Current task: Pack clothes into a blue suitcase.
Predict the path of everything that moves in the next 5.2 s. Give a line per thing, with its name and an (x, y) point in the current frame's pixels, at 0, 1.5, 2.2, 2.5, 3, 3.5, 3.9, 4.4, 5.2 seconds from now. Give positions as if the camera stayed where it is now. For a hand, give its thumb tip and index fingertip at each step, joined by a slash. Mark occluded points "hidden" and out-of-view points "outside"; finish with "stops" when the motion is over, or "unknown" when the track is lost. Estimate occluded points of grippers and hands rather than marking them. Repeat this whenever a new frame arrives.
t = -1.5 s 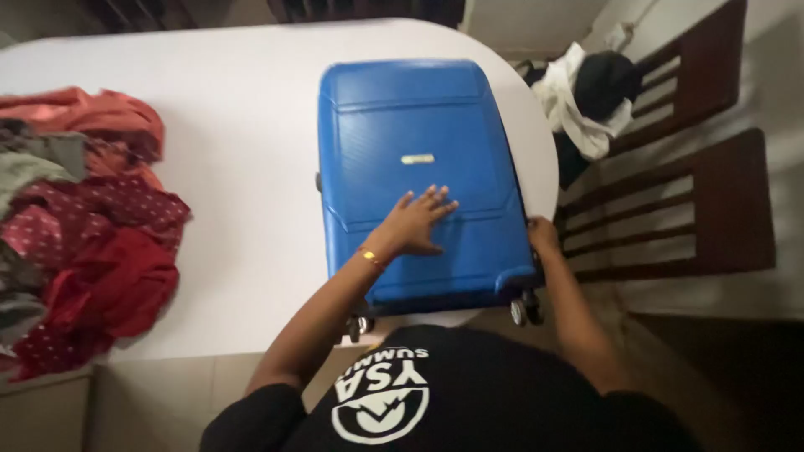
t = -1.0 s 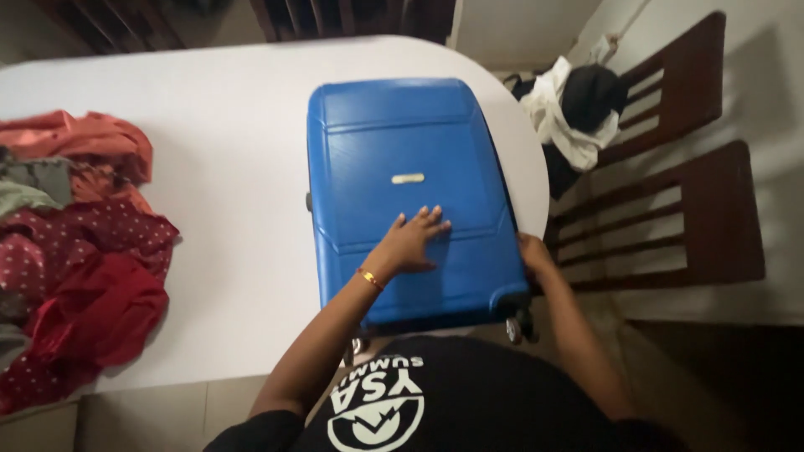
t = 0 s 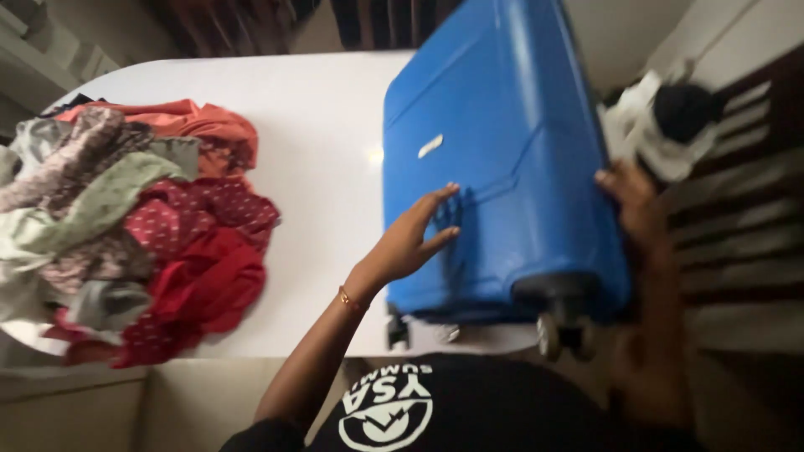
blue hard-shell suitcase: (502, 169) (482, 193) (490, 213) (480, 202) (480, 203) (481, 212) (504, 211) (545, 210) (536, 219)
left hand: (458, 232)/(457, 186) (333, 262)/(332, 259) (379, 270)/(368, 235) (500, 254)/(492, 219) (503, 272)/(501, 244) (428, 274)/(420, 274) (434, 292)/(429, 287) (369, 276)/(354, 247) (356, 270)/(352, 277)
right hand: (605, 176)/(602, 175) (519, 246)/(515, 238) (561, 293)/(555, 277) (554, 293)/(550, 282) (549, 312)/(552, 304) (531, 288)/(527, 280) (513, 257)/(517, 244) (470, 240)/(464, 232) (525, 235)/(543, 231)

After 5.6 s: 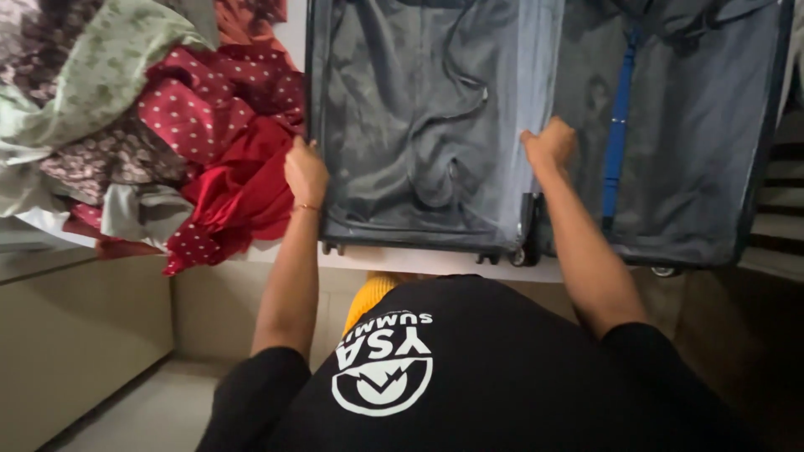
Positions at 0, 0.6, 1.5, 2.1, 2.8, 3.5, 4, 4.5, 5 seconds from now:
blue hard-shell suitcase: (543, 113) (530, 117) (501, 118) (507, 120) (495, 103) (488, 86) (490, 121) stops
left hand: (313, 141)/(307, 149) (312, 141)/(304, 148) (517, 137)/(529, 88) (515, 137)/(524, 82) (517, 125)/(526, 71) (510, 125)/(515, 66) (367, 160)/(356, 123) (248, 284)/(245, 262) (219, 331)/(212, 311)
right hand: (523, 132)/(548, 128) (522, 135)/(541, 132) (575, 242)/(574, 236) (586, 240)/(586, 252) (611, 228)/(603, 224) (582, 228)/(588, 223) (635, 178)/(659, 165) (362, 189)/(357, 179) (330, 206)/(322, 200)

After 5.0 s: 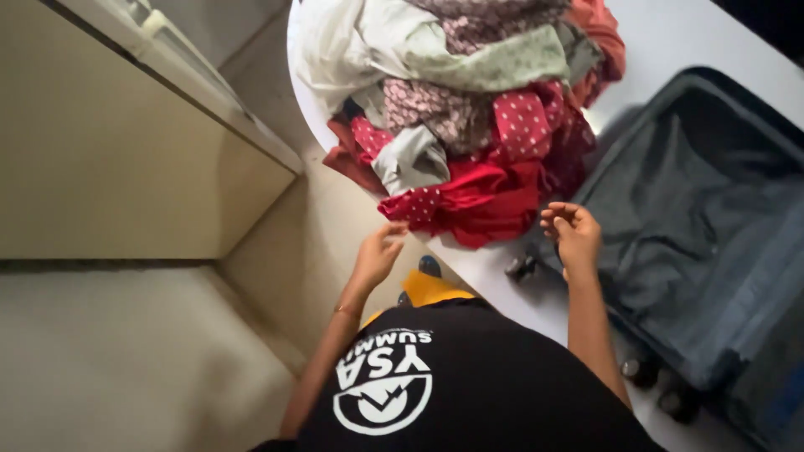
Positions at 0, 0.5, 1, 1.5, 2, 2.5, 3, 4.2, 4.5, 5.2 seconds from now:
white dress with green floral trim: (396, 50) (405, 52) (421, 105) (475, 134) (463, 202) (489, 178) (519, 228) (761, 372) (689, 341) (677, 323)
left hand: (399, 243)/(405, 225) (427, 107)/(434, 62) (519, 172)/(530, 173) (424, 123)/(444, 98) (430, 221)/(446, 207) (463, 121)/(480, 136) (530, 238)/(546, 249) (643, 352)/(652, 342) (666, 309)/(662, 301) (637, 239)/(638, 255)
right hand: (555, 211)/(552, 201) (537, 176)/(534, 164) (505, 190)/(520, 166) (635, 193)/(630, 171) (644, 166)/(647, 142) (623, 136)/(637, 108) (539, 236)/(541, 217) outside unknown

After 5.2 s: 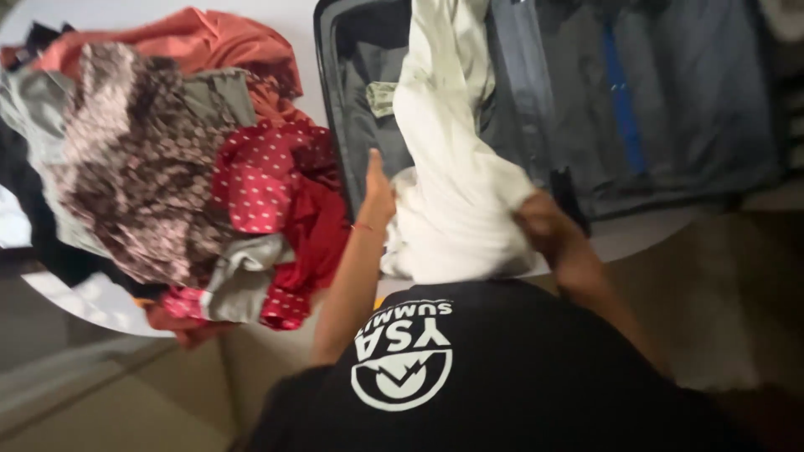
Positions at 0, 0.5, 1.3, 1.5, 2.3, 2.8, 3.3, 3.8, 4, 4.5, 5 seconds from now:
white dress with green floral trim: (455, 176) (460, 164) (447, 194) (460, 185) (457, 103) (453, 124) (462, 105) (437, 113) (436, 115) (471, 94) (469, 98)
left hand: (377, 150)/(399, 157) (442, 220)/(444, 196) (402, 158)/(412, 161) (423, 169)/(435, 156) (256, 49)/(247, 2) (427, 183)/(406, 188) (352, 42)/(321, 23) (417, 178)/(397, 178) (430, 162)/(434, 167) (453, 115)/(466, 115) (389, 136)/(391, 121)
right hand: (496, 205)/(478, 188) (496, 192)/(494, 186) (460, 186)/(446, 169) (465, 157)/(460, 129) outside (476, 182)/(491, 140) (548, 23)/(558, 11) (454, 228)/(465, 186) (482, 164)/(488, 151) (584, 71)/(549, 71) (594, 87)/(561, 80)

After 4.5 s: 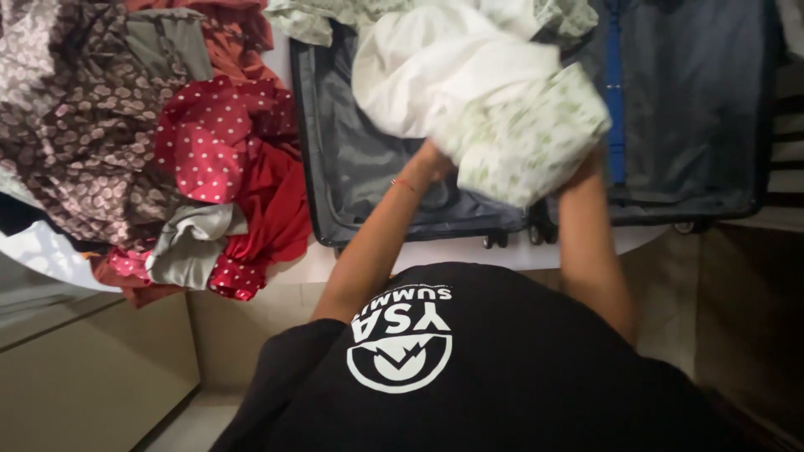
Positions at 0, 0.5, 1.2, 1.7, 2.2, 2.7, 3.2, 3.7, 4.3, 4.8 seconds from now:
white dress with green floral trim: (471, 94) (470, 100) (441, 106) (446, 110) (416, 119) (415, 165) (421, 140) (417, 139) (446, 87) (418, 105)
left hand: (449, 113)/(461, 114) (381, 128)/(385, 111) (445, 127)/(423, 98) (468, 162)/(474, 125) (310, 155)/(297, 126) (321, 226)/(327, 209) (368, 101)/(351, 82) (364, 119)/(357, 126) (317, 6)/outside outside
right hand: (592, 92)/(556, 86) (599, 110)/(567, 97) (549, 84)/(517, 81) (559, 96)/(506, 90) (545, 165)/(552, 129) (528, 181)/(508, 173) (478, 97)/(470, 106) (437, 72)/(445, 78) outside (476, 48)/(461, 17)

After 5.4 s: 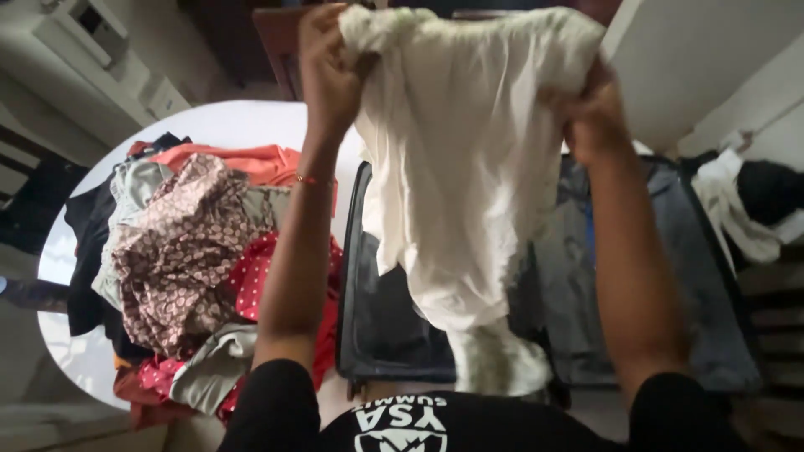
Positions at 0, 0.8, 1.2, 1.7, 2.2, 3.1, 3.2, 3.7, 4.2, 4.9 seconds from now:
white dress with green floral trim: (459, 169) (454, 219) (454, 233) (460, 249) (456, 284) (470, 246) (466, 239) (445, 236) (451, 251) (456, 253)
left hand: (384, 52)/(375, 30) (387, 149)/(388, 149) (353, 198)/(339, 184) (470, 200)/(461, 180) (452, 228)/(445, 202) (467, 249)/(470, 236) (455, 233)/(456, 218) (397, 278)/(403, 270) (432, 223)/(433, 225) (504, 239)/(509, 229)
right hand: (533, 101)/(543, 56) (539, 152)/(536, 142) (548, 192)/(559, 174) (500, 209)/(538, 166) (468, 248)/(466, 220) (537, 251)/(521, 232) (532, 261)/(519, 244) (504, 311)/(496, 286) (499, 327)/(490, 309) (495, 329)/(482, 317)

